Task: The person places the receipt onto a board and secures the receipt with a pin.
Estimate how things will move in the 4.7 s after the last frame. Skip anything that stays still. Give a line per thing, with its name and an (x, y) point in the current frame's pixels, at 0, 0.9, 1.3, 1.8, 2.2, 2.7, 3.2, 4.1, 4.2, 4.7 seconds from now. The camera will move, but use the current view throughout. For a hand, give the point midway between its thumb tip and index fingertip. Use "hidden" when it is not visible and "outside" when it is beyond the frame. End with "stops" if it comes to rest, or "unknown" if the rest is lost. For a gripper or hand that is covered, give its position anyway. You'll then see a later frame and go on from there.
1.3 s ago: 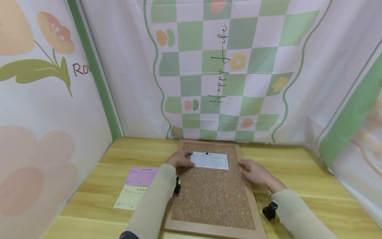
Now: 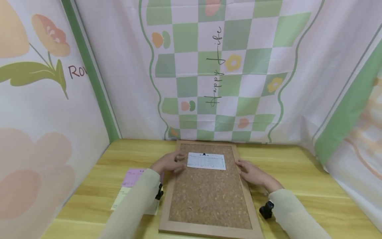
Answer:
pink receipt: (137, 177) (137, 177) (137, 177) (137, 177) (145, 177) stops
left hand: (193, 159) (156, 168) (144, 173) (141, 174) (141, 175) (142, 175) (143, 175) (138, 171) (137, 171) (136, 168)

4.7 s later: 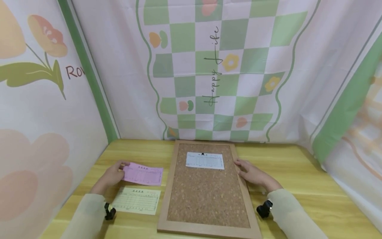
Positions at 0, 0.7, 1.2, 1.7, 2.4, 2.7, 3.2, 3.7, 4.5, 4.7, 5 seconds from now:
pink receipt: (143, 175) (146, 172) (150, 168) (160, 169) (175, 170) (180, 170) (188, 170) (195, 170) (203, 174) stops
left hand: (134, 169) (137, 165) (140, 163) (150, 162) (165, 162) (171, 162) (178, 162) (182, 165) (191, 171) (192, 172) (193, 174)
right hand: (243, 166) (243, 166) (243, 165) (238, 164) (219, 168) (212, 171) (216, 174) (223, 173) (231, 176) (233, 176) (234, 178)

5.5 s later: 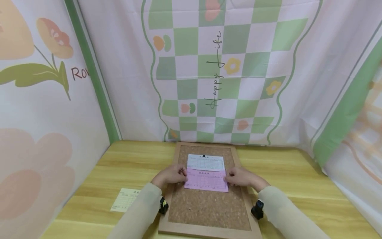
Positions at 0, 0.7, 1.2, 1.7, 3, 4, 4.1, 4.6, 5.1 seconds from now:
right hand: (235, 181) (235, 181) (235, 181) (235, 181) (257, 170) (267, 180) stops

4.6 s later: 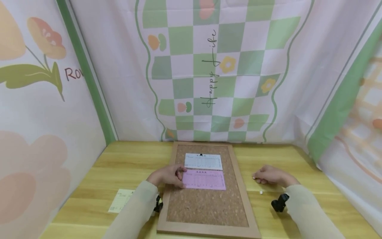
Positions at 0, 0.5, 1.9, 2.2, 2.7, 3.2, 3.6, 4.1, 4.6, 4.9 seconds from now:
small pink push pin: (254, 178) (256, 178) (254, 178) (252, 176) (244, 170) (232, 168) (220, 167) (208, 169) (202, 169) (200, 169)
right hand: (264, 179) (263, 178) (262, 177) (260, 176) (252, 170) (240, 168) (228, 167) (216, 169) (210, 169) (209, 169)

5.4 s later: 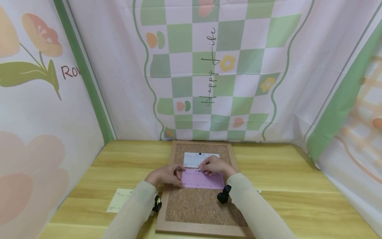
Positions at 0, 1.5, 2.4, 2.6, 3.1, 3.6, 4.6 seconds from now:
right hand: (208, 168) (208, 169) (208, 169) (208, 169) (209, 169) (221, 172) (241, 176)

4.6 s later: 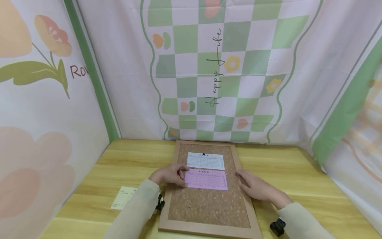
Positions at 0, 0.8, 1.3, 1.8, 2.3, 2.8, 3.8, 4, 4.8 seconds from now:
yellow receipt: (124, 197) (124, 197) (124, 197) (124, 197) (124, 197) (124, 197) (137, 199) stops
left hand: (196, 178) (195, 177) (185, 177) (163, 185) (147, 191) (136, 190) (133, 192) stops

